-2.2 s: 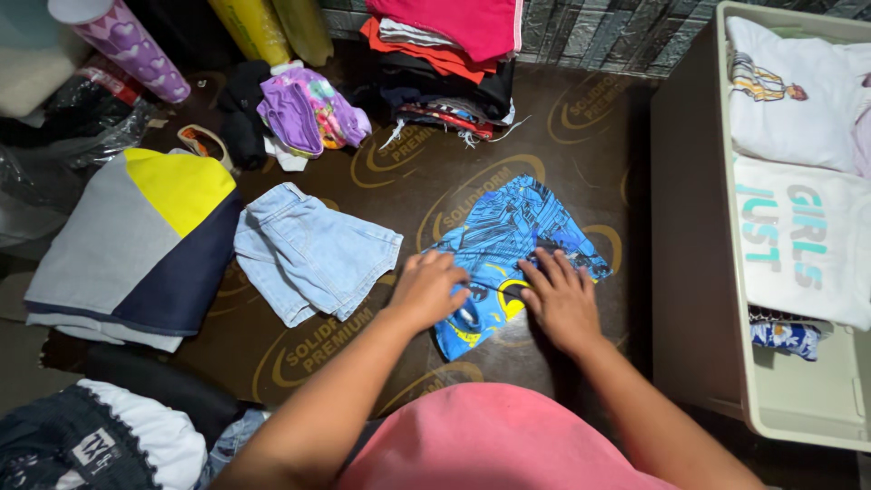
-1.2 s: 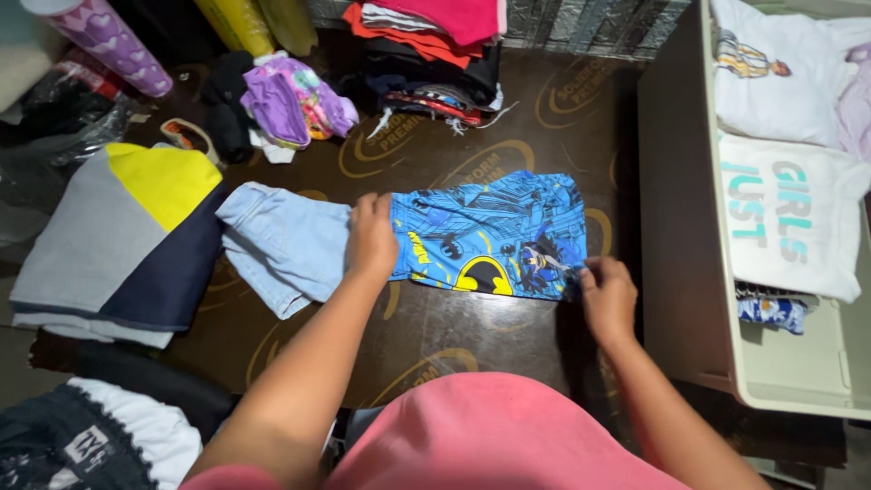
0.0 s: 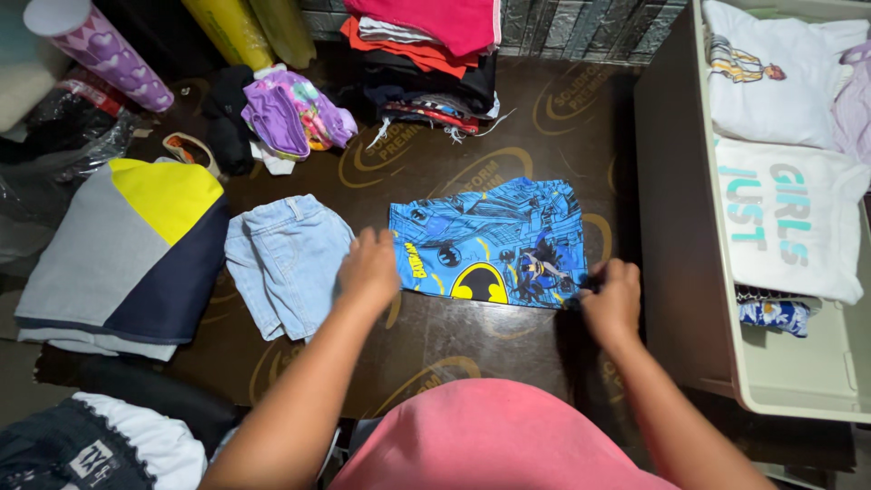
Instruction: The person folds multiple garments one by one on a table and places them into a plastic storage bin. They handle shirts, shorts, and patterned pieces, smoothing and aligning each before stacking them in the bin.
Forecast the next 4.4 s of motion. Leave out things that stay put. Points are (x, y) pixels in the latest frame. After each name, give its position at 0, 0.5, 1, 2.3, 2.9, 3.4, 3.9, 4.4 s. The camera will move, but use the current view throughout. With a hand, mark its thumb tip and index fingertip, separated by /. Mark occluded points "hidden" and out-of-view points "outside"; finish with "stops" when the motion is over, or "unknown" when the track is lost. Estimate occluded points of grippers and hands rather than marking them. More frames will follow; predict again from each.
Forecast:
blue Batman print shorts: (490, 245) (490, 236) (487, 237) (534, 232) (542, 229) (521, 201) (551, 56) (547, 59)
left hand: (388, 268)/(387, 238) (455, 250)/(449, 215) (410, 224)/(393, 210) (487, 252)/(513, 234) (503, 209)/(505, 207) (490, 196)/(509, 161) (513, 74)/(527, 26) (537, 84)/(539, 55)
right hand: (584, 291)/(598, 272) (525, 275)/(534, 239) (524, 268)/(536, 238) (558, 299)/(545, 268) (587, 214)/(598, 191) (539, 207)/(553, 172) (578, 65)/(585, 26) (571, 54)/(582, 72)

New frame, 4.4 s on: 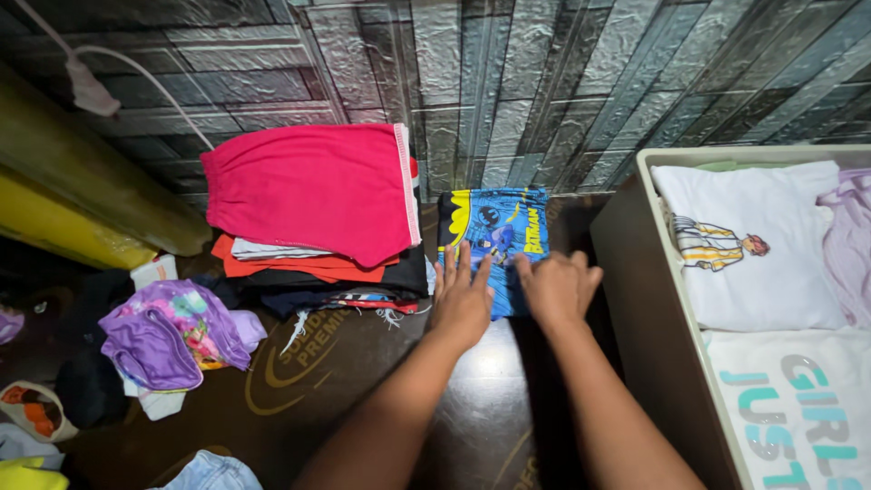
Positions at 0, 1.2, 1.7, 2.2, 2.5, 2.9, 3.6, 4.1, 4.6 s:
blue Batman print shorts: (495, 245) (506, 292) stops
light blue denim shorts: (211, 475) outside (316, 471) (459, 469) (458, 467) outside (449, 455) (438, 431) (430, 435)
left hand: (490, 290)/(486, 256) outside outside outside outside/(401, 482) outside outside outside outside
right hand: (523, 257)/(540, 270) outside outside outside/(562, 480) outside/(560, 474) outside outside (505, 482)/(501, 463) (479, 459)/(496, 444)

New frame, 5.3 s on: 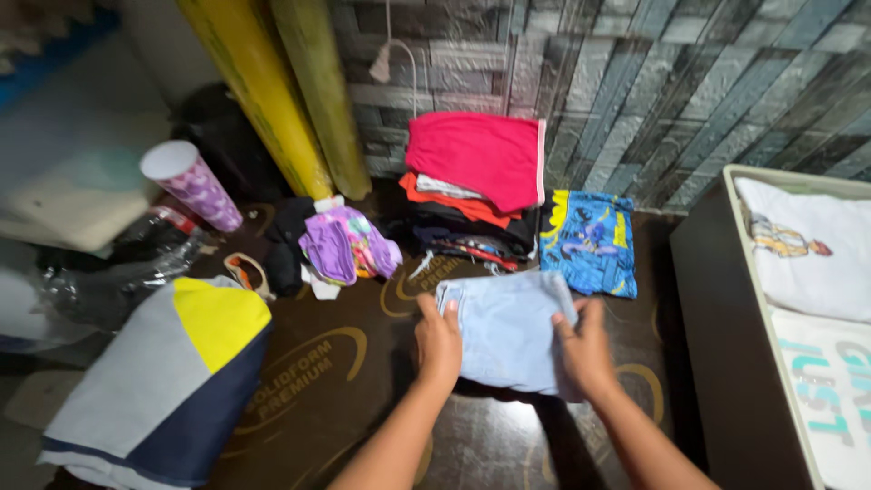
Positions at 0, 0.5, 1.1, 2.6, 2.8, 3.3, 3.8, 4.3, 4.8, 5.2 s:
light blue denim shorts: (509, 333) (499, 161) (469, 160) (486, 160) stops
left hand: (453, 303)/(436, 301) (427, 104)/(412, 71) (404, 102)/(397, 73) (416, 383)/(416, 372) (392, 480)/(391, 465) outside outside outside outside outside
right hand: (556, 318)/(573, 309) (568, 160)/(553, 126) (512, 145)/(507, 113) (432, 409)/(446, 360) outside/(432, 443) outside outside outside outside outside

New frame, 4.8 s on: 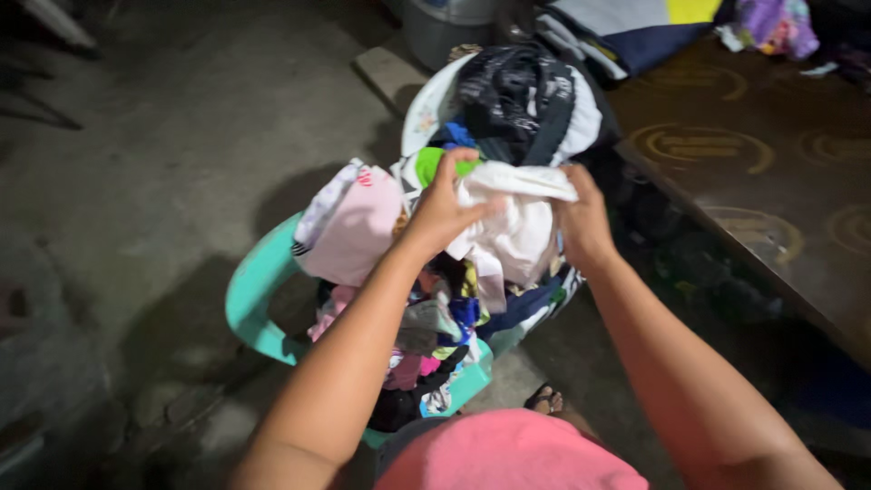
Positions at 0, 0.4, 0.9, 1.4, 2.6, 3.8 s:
small white pants: (509, 220) (627, 232) (830, 247) (863, 203) (828, 138) (800, 188)
left hand: (493, 204)/(474, 167) (574, 206)/(570, 188) (777, 203)/(767, 184) (819, 124)/(810, 115) (703, 92)/(702, 88) (704, 127)/(702, 109)
right hand: (548, 189)/(544, 178) (725, 192)/(734, 174) outside outside outside outside

